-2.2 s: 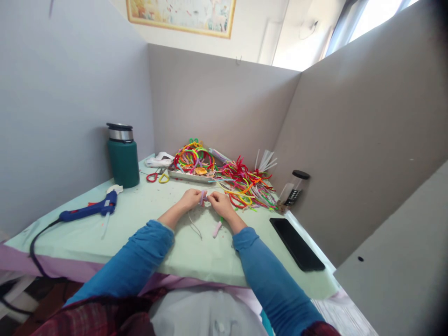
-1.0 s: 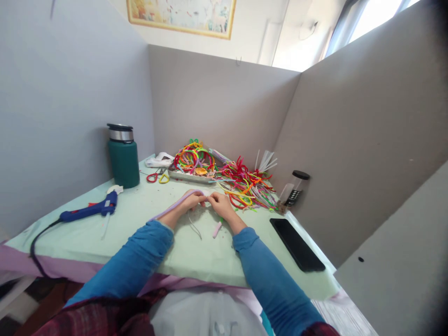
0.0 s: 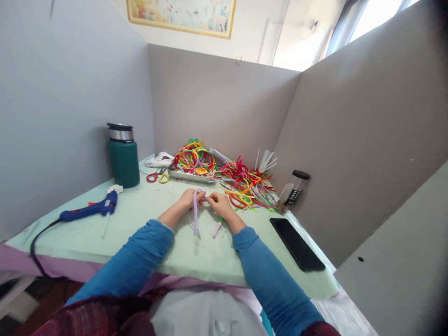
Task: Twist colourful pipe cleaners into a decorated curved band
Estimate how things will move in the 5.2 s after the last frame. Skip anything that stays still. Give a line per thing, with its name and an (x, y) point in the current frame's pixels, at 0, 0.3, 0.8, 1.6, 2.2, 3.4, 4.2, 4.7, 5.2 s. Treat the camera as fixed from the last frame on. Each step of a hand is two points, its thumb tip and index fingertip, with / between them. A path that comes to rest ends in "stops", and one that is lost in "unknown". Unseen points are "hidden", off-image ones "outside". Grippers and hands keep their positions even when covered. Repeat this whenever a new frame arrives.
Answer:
light purple pipe cleaner: (195, 206) (190, 204) (202, 206) (197, 188) (194, 181) (190, 183) (200, 202) stops
left hand: (208, 193)/(204, 202) (208, 190)/(205, 197) (210, 194)/(208, 195) (209, 198)/(207, 197) (207, 199)/(206, 199) (206, 198)/(205, 199) (209, 199)/(205, 204) (210, 200)/(207, 203) (205, 202)/(205, 201)

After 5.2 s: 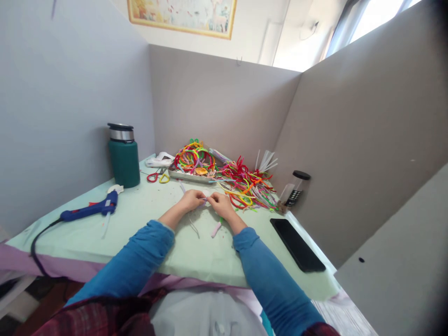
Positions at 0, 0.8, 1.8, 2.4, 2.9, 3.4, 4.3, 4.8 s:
light purple pipe cleaner: (202, 200) (203, 203) (203, 203) (204, 203) (204, 203) (204, 201) (187, 187) (182, 200)
left hand: (205, 202)/(205, 202) (207, 201)/(206, 201) (209, 201)/(207, 203) (210, 201)/(207, 203) (211, 199)/(208, 203) (213, 198)/(207, 205) (203, 180)/(207, 193) (208, 200)/(207, 200)

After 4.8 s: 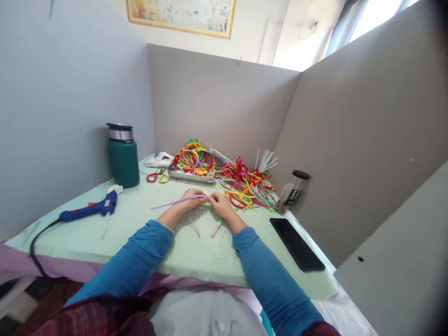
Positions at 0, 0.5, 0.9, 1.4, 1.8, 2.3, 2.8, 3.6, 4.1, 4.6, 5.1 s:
light purple pipe cleaner: (182, 200) (182, 196) (183, 197) (183, 189) (182, 193) (183, 186) (179, 193) (178, 196) (175, 202) (175, 203) (168, 209)
left hand: (208, 200)/(207, 200) (209, 198)/(206, 202) (207, 196)/(204, 201) (207, 196)/(203, 202) (206, 189)/(206, 196) (208, 197)/(208, 193) stops

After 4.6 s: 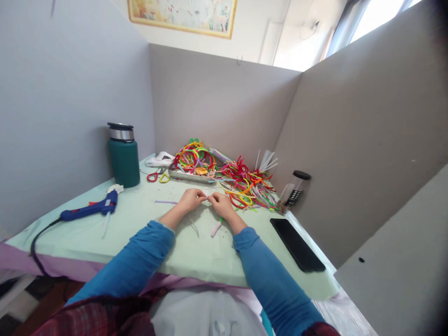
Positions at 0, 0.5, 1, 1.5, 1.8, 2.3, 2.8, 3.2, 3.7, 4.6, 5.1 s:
light purple pipe cleaner: (175, 203) (168, 209) (190, 211) stops

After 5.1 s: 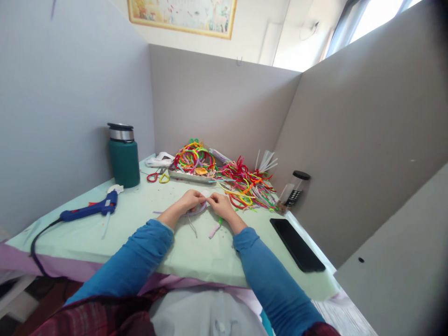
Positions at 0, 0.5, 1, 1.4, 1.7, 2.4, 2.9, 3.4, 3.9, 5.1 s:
light purple pipe cleaner: (193, 214) (193, 212) (197, 214) (198, 208) stops

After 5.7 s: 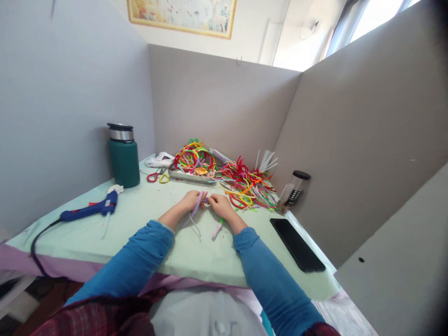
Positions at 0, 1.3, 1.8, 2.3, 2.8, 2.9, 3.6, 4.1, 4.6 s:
left hand: (211, 192)/(205, 206) (209, 200)/(204, 205) (210, 200)/(203, 205) (211, 199)/(204, 205) (210, 195)/(203, 205) (209, 194)/(202, 205) (208, 191)/(207, 198) stops

